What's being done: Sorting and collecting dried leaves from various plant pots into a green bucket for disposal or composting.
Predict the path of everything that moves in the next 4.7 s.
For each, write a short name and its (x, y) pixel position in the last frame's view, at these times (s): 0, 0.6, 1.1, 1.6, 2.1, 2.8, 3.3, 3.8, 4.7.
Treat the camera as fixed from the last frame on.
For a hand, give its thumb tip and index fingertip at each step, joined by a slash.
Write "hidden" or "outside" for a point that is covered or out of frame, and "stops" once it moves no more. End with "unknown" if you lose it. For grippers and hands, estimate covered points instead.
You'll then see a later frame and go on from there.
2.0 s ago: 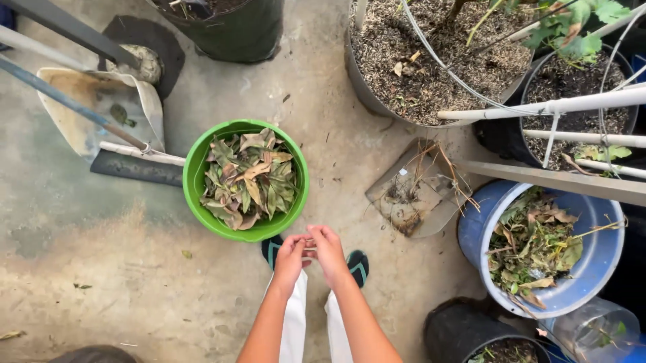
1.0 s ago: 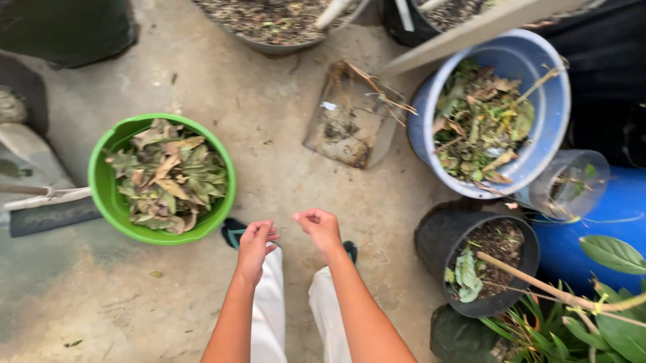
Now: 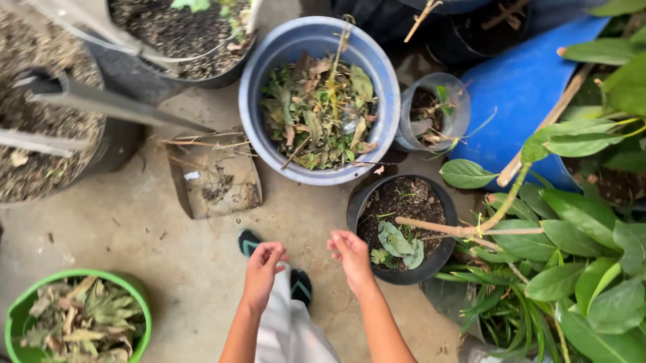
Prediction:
dry forked twig: (422, 18) (422, 18) (438, 10) outside (345, 84) stops
small bunch of green and yellow leaves: hidden hidden outside outside outside outside outside outside (422, 1)
left hand: (278, 248)/(281, 248) (339, 106)/(342, 113) (373, 56)/(373, 61) outside (362, 80)/(334, 83) outside outside outside outside
right hand: (336, 238)/(331, 236) (403, 90)/(406, 88) (427, 29)/(423, 30) (426, 41)/(423, 39) outside outside outside outside (432, 18)/outside

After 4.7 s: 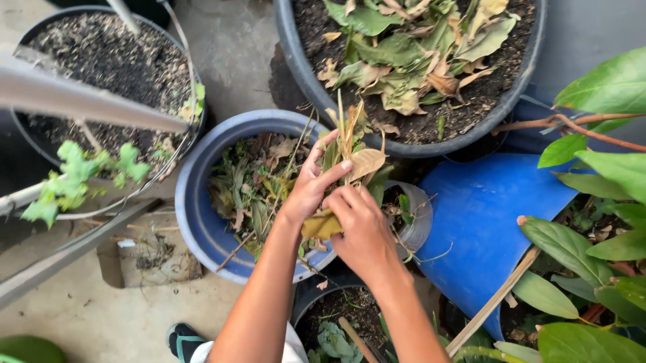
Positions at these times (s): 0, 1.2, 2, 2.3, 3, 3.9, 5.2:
small bunch of green and yellow leaves: (349, 166) outside outside stops
large bunch of wilted leaves: (424, 52) (424, 52) (424, 52) (424, 52) (424, 52) (376, 64) (368, 64)
left hand: (348, 164)/(342, 130) outside outside outside (310, 176)/(260, 101) (319, 158)/(282, 56) (326, 155)/(292, 53)
right hand: (339, 229)/(328, 207) outside outside (91, 355)/(100, 338) (328, 157)/(376, 124) (362, 118)/(371, 84) outside

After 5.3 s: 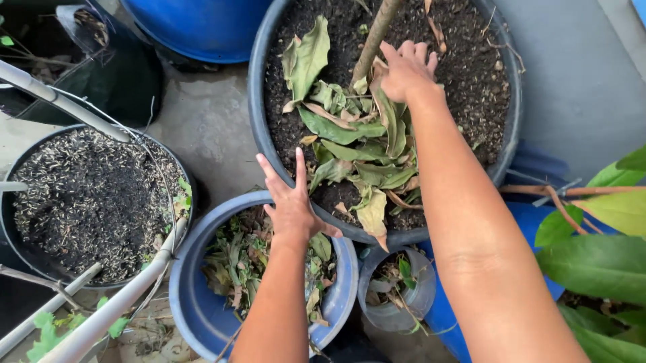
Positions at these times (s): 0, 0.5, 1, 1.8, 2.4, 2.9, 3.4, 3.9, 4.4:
large bunch of wilted leaves: (371, 131) (374, 162) (377, 161) (431, 156) (473, 197) outside outside outside outside
left hand: (339, 239)/(296, 147) (341, 244)/(294, 148) (341, 243)/(293, 148) (340, 248)/(293, 152) (342, 235)/(335, 208) outside/(318, 331) outside outside outside
right hand: (392, 86)/(381, 44) (349, 165)/(372, 108) (347, 182)/(369, 117) (430, 148)/(430, 133) (479, 198)/(474, 182) outside outside outside outside

